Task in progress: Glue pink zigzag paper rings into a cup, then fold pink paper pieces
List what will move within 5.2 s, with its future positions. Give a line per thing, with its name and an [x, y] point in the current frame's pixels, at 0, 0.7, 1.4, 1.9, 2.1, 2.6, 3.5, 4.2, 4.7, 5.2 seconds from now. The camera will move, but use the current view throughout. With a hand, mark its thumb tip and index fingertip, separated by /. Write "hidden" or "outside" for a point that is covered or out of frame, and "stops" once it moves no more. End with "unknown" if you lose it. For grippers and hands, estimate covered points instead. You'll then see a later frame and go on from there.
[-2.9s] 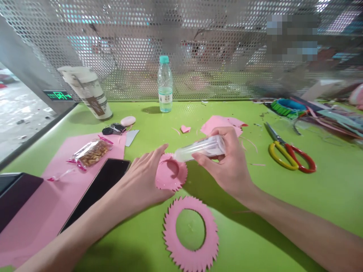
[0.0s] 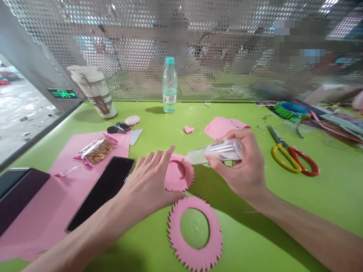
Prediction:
clear glue bottle: [216, 153] [215, 151] [209, 150] [216, 152] [209, 153] [215, 143] [152, 139] [143, 134] stops
pink paper cup with zigzag rim: [179, 173] [178, 172] [176, 171] [175, 170] [175, 171] [174, 169] [172, 170] [172, 170] [172, 170] [177, 171]
pink zigzag paper ring: [195, 232] [195, 232] [195, 232] [195, 232] [195, 232] [195, 232] [195, 232] [194, 234] [218, 212] [231, 150]
left hand: [182, 190]/[174, 147] [181, 188]/[173, 147] [179, 187]/[170, 146] [180, 188]/[170, 146] [174, 185]/[171, 146] [179, 183]/[167, 143] [163, 148]/[158, 146] [151, 138]/[145, 135] [160, 148]/[158, 136] [172, 184]/[191, 178]
right hand: [206, 155]/[224, 144] [206, 154]/[225, 143] [200, 155]/[219, 143] [207, 155]/[225, 144] [201, 158]/[218, 145] [223, 134]/[227, 129] [198, 163]/[186, 170] outside/[179, 224] [264, 270]/[192, 184] [276, 144]/[216, 137]

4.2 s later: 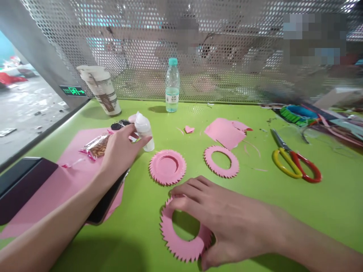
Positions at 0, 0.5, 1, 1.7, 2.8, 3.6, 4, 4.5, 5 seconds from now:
pink paper cup with zigzag rim: [167, 167] [167, 167] [173, 169] [177, 182] stops
pink zigzag paper ring: [185, 228] [206, 207] [225, 150] [209, 167] [182, 174] [178, 187] [188, 168] [180, 179] [180, 183]
left hand: [150, 136]/[145, 133] [156, 145]/[155, 133] [167, 180]/[186, 176] [148, 138]/[151, 143] [172, 161]/[170, 150] [178, 162]/[177, 152] [173, 169]/[176, 167] [176, 202]/[190, 161] [171, 203]/[185, 163]
right hand: [200, 266]/[171, 217] [239, 260]/[183, 181] [265, 146]/[210, 137] [225, 203]/[199, 141] [176, 201]/[181, 147] [188, 167]/[191, 161] [212, 144]/[194, 154] [187, 165]/[188, 153] [185, 166]/[184, 160]

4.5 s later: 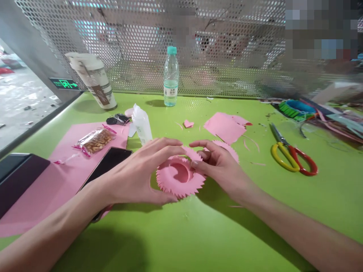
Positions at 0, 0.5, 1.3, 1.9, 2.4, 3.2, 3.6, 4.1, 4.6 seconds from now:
left hand: [176, 198]/[191, 156] [172, 199]/[186, 157] [170, 196]/[183, 160] [169, 195]/[183, 159] [168, 194]/[183, 159] [169, 193]/[183, 159] [170, 193]/[181, 157] [169, 195]/[182, 157] [167, 192]/[186, 154]
right hand: [188, 160]/[188, 148] [186, 161]/[184, 155] [191, 162]/[187, 161] [190, 163]/[187, 162] [190, 163]/[187, 162] [190, 162]/[188, 162] [190, 162]/[188, 164] [190, 162]/[188, 163] [186, 161]/[186, 162]

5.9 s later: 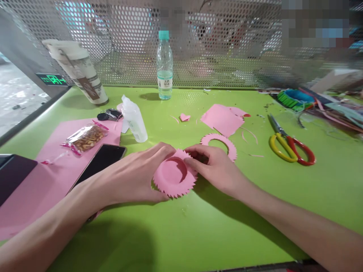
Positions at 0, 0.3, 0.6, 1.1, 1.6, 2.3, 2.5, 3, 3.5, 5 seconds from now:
pink paper cup with zigzag rim: [175, 172] [175, 172] [175, 172] [175, 172] [180, 165] [181, 162] stops
pink zigzag paper ring: [175, 174] [175, 174] [176, 173] [175, 174] [180, 167] [181, 164] stops
left hand: [165, 191]/[174, 158] [166, 191]/[173, 159] [165, 192]/[172, 162] [169, 193]/[173, 160] [169, 198]/[176, 138] [172, 162]/[170, 148] [174, 161]/[172, 149] [173, 161]/[171, 149] [169, 159]/[170, 147] [174, 165]/[169, 156]
right hand: [183, 156]/[181, 157] [182, 157]/[180, 156] [183, 157]/[181, 156] [181, 157]/[181, 158] [187, 152]/[186, 146] [190, 151]/[189, 143] [189, 150]/[188, 143] [188, 151]/[188, 143] [187, 152]/[187, 145] [183, 157]/[187, 147]

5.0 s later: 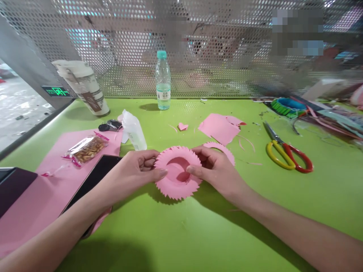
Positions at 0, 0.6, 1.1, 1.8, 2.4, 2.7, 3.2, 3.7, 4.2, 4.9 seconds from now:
clear glue bottle: [134, 131] [134, 131] [134, 131] [134, 131] [134, 131] [134, 131] [108, 134] [147, 119] [180, 178] [219, 143]
pink paper cup with zigzag rim: [178, 171] [172, 177] [171, 185] [171, 185] [171, 185] [171, 185] [171, 185] [171, 185] [171, 185] [173, 180]
pink zigzag paper ring: [178, 173] [172, 179] [171, 187] [171, 187] [171, 187] [171, 187] [171, 187] [171, 187] [171, 187] [173, 181]
thinner pink zigzag paper ring: [219, 153] [219, 153] [219, 153] [219, 158] [211, 156] [209, 156] [215, 155] [227, 154] stops
left hand: [172, 176]/[167, 166] [171, 170]/[166, 154] [190, 191]/[190, 160] [194, 185]/[192, 161] [168, 145]/[164, 128] [106, 109]/[58, 92] outside [108, 108]/[116, 106] [194, 212]/[189, 166] [162, 203]/[182, 160]
right hand: [181, 168]/[185, 157] [189, 158]/[187, 159] [204, 140]/[201, 144] [218, 143]/[220, 148] [212, 143]/[210, 147] [207, 144]/[206, 149] [111, 138]/[121, 132] [152, 143]/[157, 124] [177, 188]/[181, 166] [229, 121]/[220, 128]

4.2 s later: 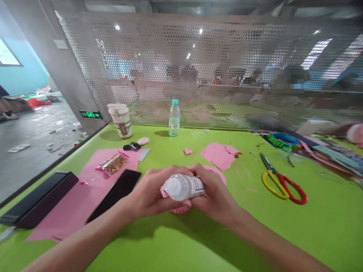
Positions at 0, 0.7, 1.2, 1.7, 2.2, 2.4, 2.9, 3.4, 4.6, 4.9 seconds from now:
clear glue bottle: [184, 187] [210, 166] [209, 165] [203, 174] [201, 176] [199, 177] stops
pink paper cup with zigzag rim: [179, 207] [178, 194] [179, 187] [178, 186] [176, 185] stops
pink zigzag paper ring: [179, 209] [178, 195] [179, 187] [178, 186] [176, 185] stops
left hand: [191, 207]/[189, 178] [168, 213]/[186, 178] [169, 207]/[180, 174] [180, 202]/[178, 171] [181, 199]/[179, 172] [180, 200]/[180, 170] [175, 201]/[181, 169] [178, 201]/[182, 168] stops
right hand: [181, 198]/[185, 180] [216, 152]/[213, 156] [212, 157]/[213, 160] [196, 173]/[205, 167] [192, 178]/[205, 166] [191, 179]/[204, 167] [188, 182]/[202, 170] [189, 185]/[202, 169] [192, 180]/[204, 169] [191, 180]/[204, 171]

